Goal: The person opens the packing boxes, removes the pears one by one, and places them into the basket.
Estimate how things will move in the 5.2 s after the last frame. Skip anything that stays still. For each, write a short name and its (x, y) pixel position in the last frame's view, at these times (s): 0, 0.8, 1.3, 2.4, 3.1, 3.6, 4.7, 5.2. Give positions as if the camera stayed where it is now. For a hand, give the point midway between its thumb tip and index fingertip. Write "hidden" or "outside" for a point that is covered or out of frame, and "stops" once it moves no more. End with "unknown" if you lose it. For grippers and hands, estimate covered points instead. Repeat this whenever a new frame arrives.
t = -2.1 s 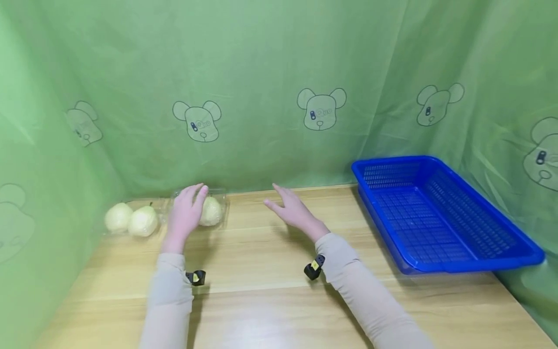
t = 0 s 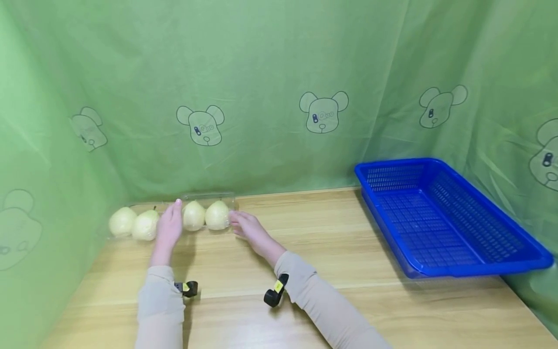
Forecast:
clear plastic clamshell box: (207, 212) (220, 212) (232, 213) (256, 216) (266, 219) stops
pale yellow pear: (218, 215) (232, 215) (243, 216) (268, 218) (278, 222) stops
left hand: (193, 199) (207, 199) (217, 201) (238, 204) (248, 207) (250, 208) (281, 222) (303, 243)
right hand: (246, 213) (265, 210) (277, 213) (304, 217) (315, 220) (318, 220) (314, 203) (308, 206)

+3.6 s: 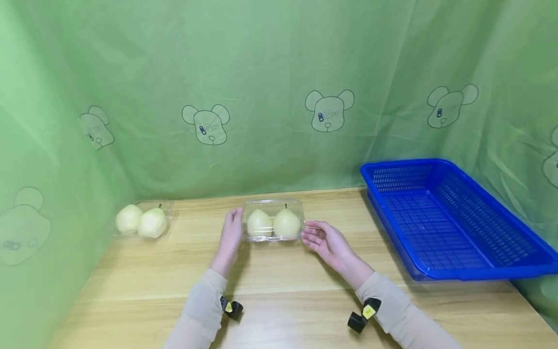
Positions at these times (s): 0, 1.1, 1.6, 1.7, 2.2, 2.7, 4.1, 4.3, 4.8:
left hand: (255, 208) (286, 223) (308, 244) (307, 244) (302, 240) stops
right hand: (323, 221) (319, 203) (313, 207) (312, 207) (312, 209) stops

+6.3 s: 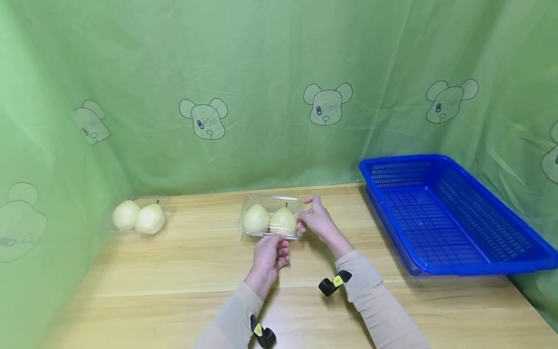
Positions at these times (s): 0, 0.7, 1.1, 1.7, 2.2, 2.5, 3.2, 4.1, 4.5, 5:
left hand: (299, 235) (300, 234) (303, 235) (299, 235) (292, 235) (287, 233) stops
right hand: (313, 207) (313, 209) (310, 207) (311, 206) (314, 205) (316, 204) (310, 212) (299, 216) (298, 213) (301, 203)

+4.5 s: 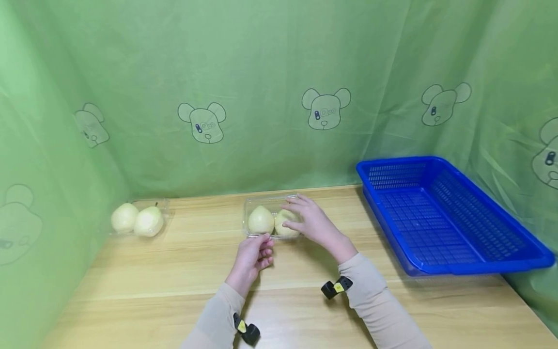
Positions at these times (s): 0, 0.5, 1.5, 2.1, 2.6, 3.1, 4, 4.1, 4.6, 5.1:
left hand: (285, 235) (286, 236) (290, 238) (264, 209) (260, 207) (263, 212) (269, 219) stops
right hand: (296, 214) (299, 205) (304, 199) (309, 194) (316, 190) (318, 191) (317, 194) stops

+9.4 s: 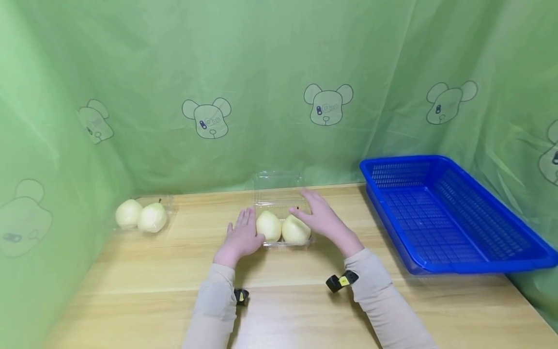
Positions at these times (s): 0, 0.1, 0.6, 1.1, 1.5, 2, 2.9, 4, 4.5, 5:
pale yellow pear: (296, 229) (296, 229) (296, 229) (296, 229) (289, 229) (290, 228) (293, 224) (312, 205) (331, 191) (352, 177)
right hand: (308, 198) (306, 200) (301, 219) (297, 225) (293, 225) (291, 228) (294, 219) (313, 200) (332, 191) (354, 177)

